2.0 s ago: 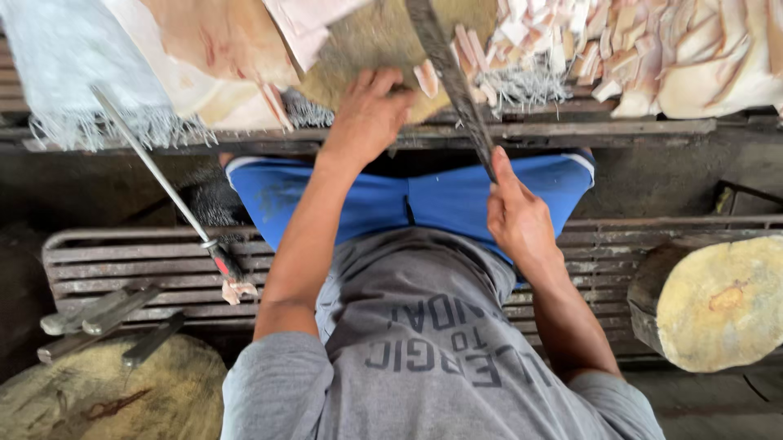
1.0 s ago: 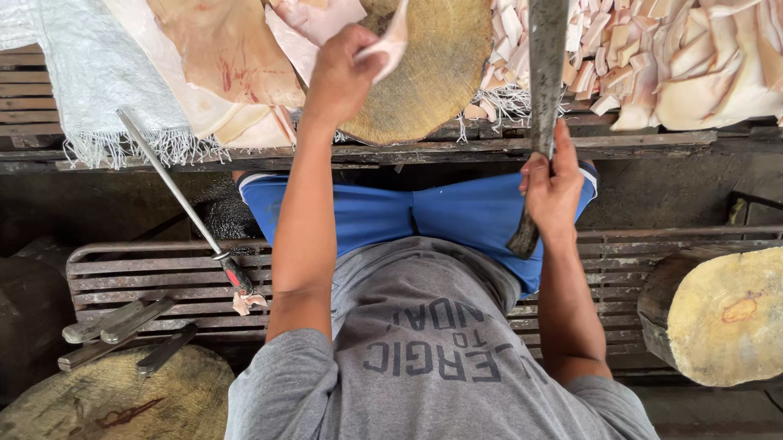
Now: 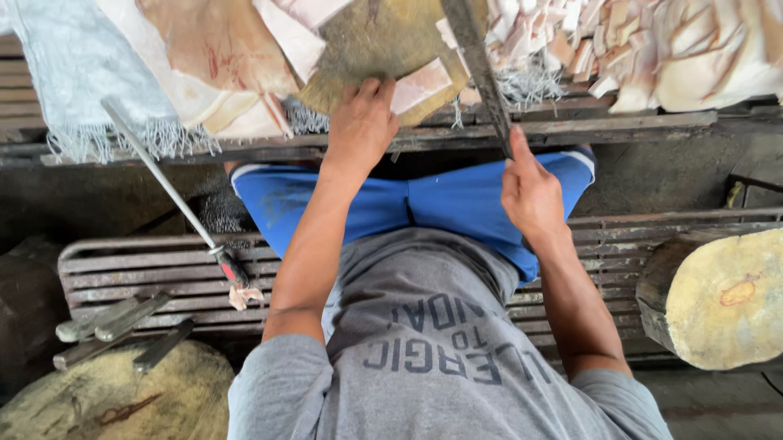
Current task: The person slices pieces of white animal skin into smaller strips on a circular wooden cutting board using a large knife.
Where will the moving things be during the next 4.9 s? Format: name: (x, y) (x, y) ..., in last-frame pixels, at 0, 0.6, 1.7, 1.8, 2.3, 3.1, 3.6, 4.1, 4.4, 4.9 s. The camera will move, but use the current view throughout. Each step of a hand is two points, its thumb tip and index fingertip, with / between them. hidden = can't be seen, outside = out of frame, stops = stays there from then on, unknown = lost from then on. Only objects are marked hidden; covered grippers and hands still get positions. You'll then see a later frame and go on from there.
large knife: (486, 83) (515, 84) (536, 83) (500, 83) (510, 81) (504, 59) (557, 74) (512, 80) (457, 81) (479, 80)
tapered white skin strip: (291, 37) (291, 37) (291, 37) (291, 37) (291, 37) (291, 34) (358, 40) (419, 80) (417, 81) (415, 85)
left hand: (393, 119)/(392, 85) (395, 118)/(391, 92) (404, 113)/(393, 93) (403, 113)/(391, 96) (397, 111)/(384, 97) (337, 55)/(276, 27) (370, 61)/(345, 14) (393, 77)/(389, 61) (385, 75)/(382, 64) (392, 78)/(388, 67)
right hand: (510, 167)/(518, 127) (529, 173)/(548, 135) (531, 185)/(557, 154) (502, 182)/(527, 149) (505, 180)/(532, 151) (531, 129)/(539, 92) (549, 145)/(572, 103) (526, 171)/(544, 131) (497, 174)/(506, 133) (499, 176)/(516, 139)

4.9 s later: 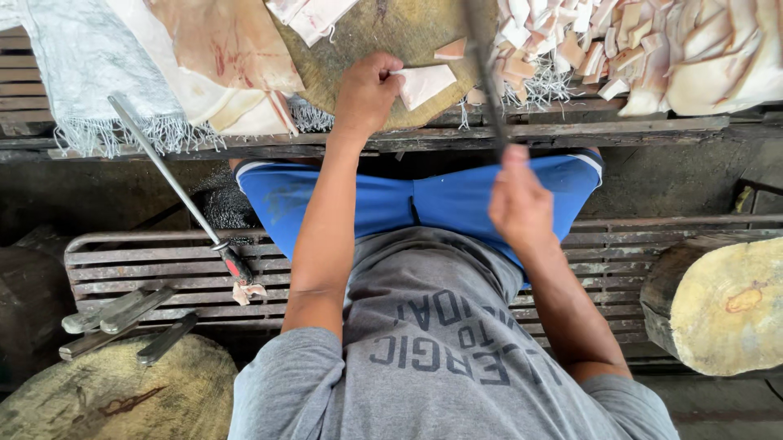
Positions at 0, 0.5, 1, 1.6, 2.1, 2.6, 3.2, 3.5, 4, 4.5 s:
large knife: (487, 81) (503, 81) (544, 87) (417, 119) (552, 21) (513, 62) (475, 78) (559, 72) (548, 78) (574, 81)
tapered white skin strip: (422, 84) (415, 88) (410, 87) (401, 86) hidden hidden hidden hidden hidden hidden
white skin strip: hidden hidden hidden (318, 4) outside outside (423, 85) (430, 86) (428, 86) (419, 86)
left hand: (399, 77)/(396, 65) (399, 83)/(393, 72) (389, 85)/(374, 72) (335, 50)/(332, 41) outside outside (399, 95)/(397, 82) (400, 121)/(391, 82) (404, 117)/(396, 84) (408, 112)/(401, 83)
right hand: (504, 177)/(523, 141) (500, 177)/(517, 144) (513, 189)/(538, 157) (484, 204)/(480, 167) (556, 90)/(572, 39) (516, 143)/(531, 96) (501, 165)/(511, 125) (532, 167)/(559, 137) (526, 173)/(550, 139) (537, 180)/(567, 149)

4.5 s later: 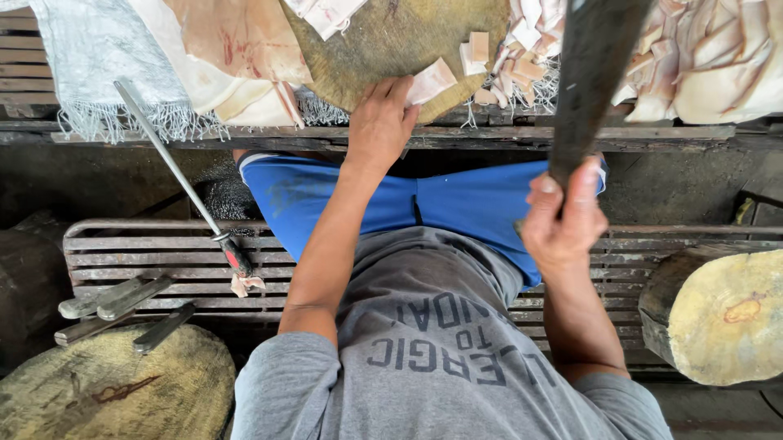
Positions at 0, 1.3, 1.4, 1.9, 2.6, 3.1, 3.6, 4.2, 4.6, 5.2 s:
large knife: (587, 83) (435, 82) (452, 87) (539, 19) (528, 72) (584, 72) (586, 75) (468, 80) (573, 85) (554, 82)
white skin strip: (427, 83) (403, 78) (402, 92) hidden hidden hidden hidden hidden hidden hidden
wide white skin strip: hidden hidden (323, 9) outside (415, 70) (412, 87) (413, 85) (411, 89) (408, 90) (402, 93)
left hand: (415, 110)/(409, 80) (395, 103)/(379, 73) (378, 80)/(363, 55) outside (397, 100)/(390, 56) (384, 102)/(379, 74) (392, 91)/(385, 73) (391, 91)/(387, 80) (392, 91)/(385, 85) (377, 91)/(368, 87)
right hand: (545, 182)/(577, 153) (488, 189)/(485, 148) (496, 197)/(499, 154) (556, 106)/(567, 64) (530, 159)/(554, 115) (533, 174)/(565, 150) (541, 171)/(580, 142) (490, 182)/(494, 142) (542, 187)/(575, 155) (510, 187)/(535, 158)

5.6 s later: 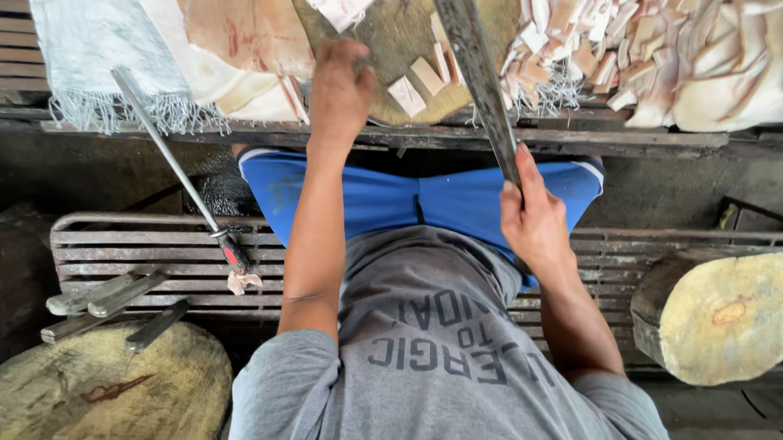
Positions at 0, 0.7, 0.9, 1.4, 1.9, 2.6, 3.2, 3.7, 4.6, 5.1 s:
large knife: (486, 92) (581, 38) (554, 56) (525, 77) (635, 82) (556, 87) (571, 89) (555, 88) (532, 50) (569, 60)
white skin strip: (347, 10) outside outside (452, 57) (407, 88) (422, 87) (411, 87) (410, 89) hidden hidden
left hand: (364, 73)/(360, 57) (360, 28)/outside (383, 36)/outside (424, 88)/(424, 70) (383, 92)/(387, 79) (401, 91)/(404, 74) (390, 93)/(388, 80) (391, 91)/(386, 84) outside outside
right hand: (509, 194)/(522, 153) (584, 115)/(609, 74) (559, 136)/(582, 94) (527, 161)/(547, 123) (588, 177)/(645, 148) (549, 184)/(576, 147) (542, 187)/(574, 153) (539, 191)/(567, 157) (548, 141)/(564, 105) (558, 145)/(582, 103)

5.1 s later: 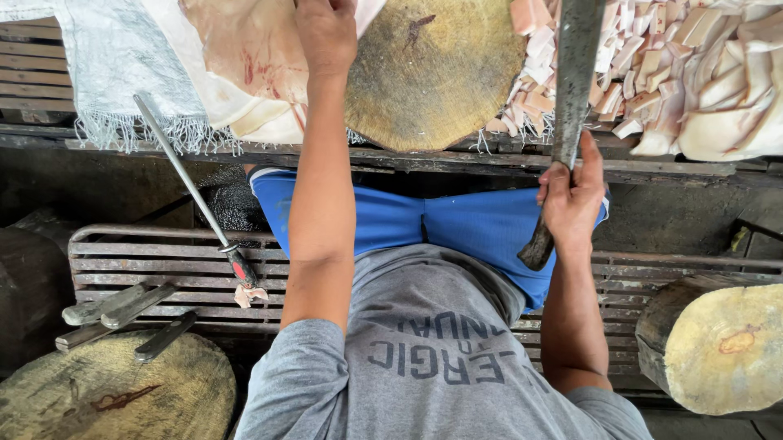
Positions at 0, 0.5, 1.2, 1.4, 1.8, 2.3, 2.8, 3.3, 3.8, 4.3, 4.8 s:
large knife: (573, 88) (541, 96) (594, 109) (500, 100) (580, 114) (567, 113) (543, 111) (457, 128) (562, 64) (529, 98) (476, 103)
thick white skin strip: (349, 10) (387, 51) (445, 111) (444, 113) (436, 114) (429, 114) (426, 114) (422, 117) hidden hidden hidden
narrow white skin strip: hidden (370, 36) (370, 36) (370, 36) (370, 36) (370, 36) (370, 36) (370, 36) (383, 4) (447, 114) (435, 117)
right hand: (561, 170)/(586, 130) (538, 179)/(557, 141) (555, 204)/(592, 178) (512, 197)/(521, 159) (533, 207)/(560, 177) (529, 208)/(552, 178) (519, 212)/(540, 181) (504, 229)/(510, 190) (565, 150)/(581, 111) (537, 192)/(560, 158) (511, 205)/(520, 170)

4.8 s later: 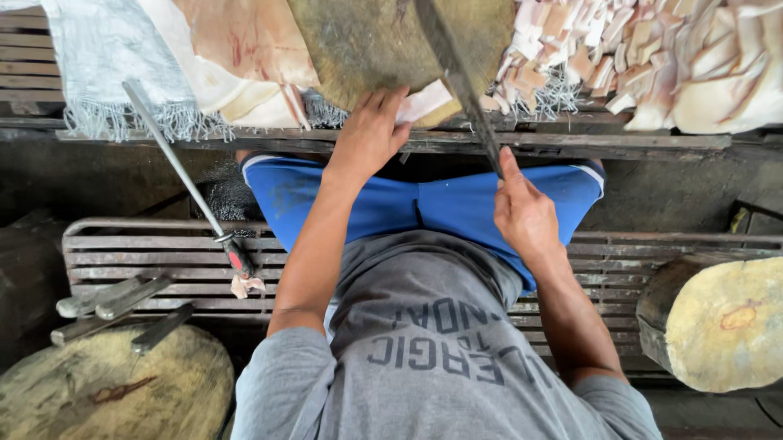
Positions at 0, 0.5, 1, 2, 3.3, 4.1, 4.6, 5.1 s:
large knife: (462, 88) (439, 99) (428, 108) (490, 53) (548, 78) (455, 83) (436, 97) (430, 95)
narrow white skin strip: (422, 101) (416, 108) (410, 113) hidden hidden hidden hidden hidden
large blood-stained skin sheet: (248, 39) (248, 39) (248, 39) (248, 39) (456, 16) (374, 49) (361, 67) (369, 75)
left hand: (405, 132)/(401, 92) (409, 129)/(401, 93) (411, 127)/(402, 104) (333, 84)/(321, 63) (424, 22)/(424, 1) (368, 57)/(307, 26) (345, 81)/(300, 54) (356, 93)/(299, 69)
right hand: (502, 189)/(509, 152) (488, 193)/(487, 157) (482, 200)/(479, 161) (502, 148)/(512, 111) (526, 173)/(557, 131) (486, 171)/(496, 133) (477, 183)/(480, 147) (477, 183)/(487, 141)

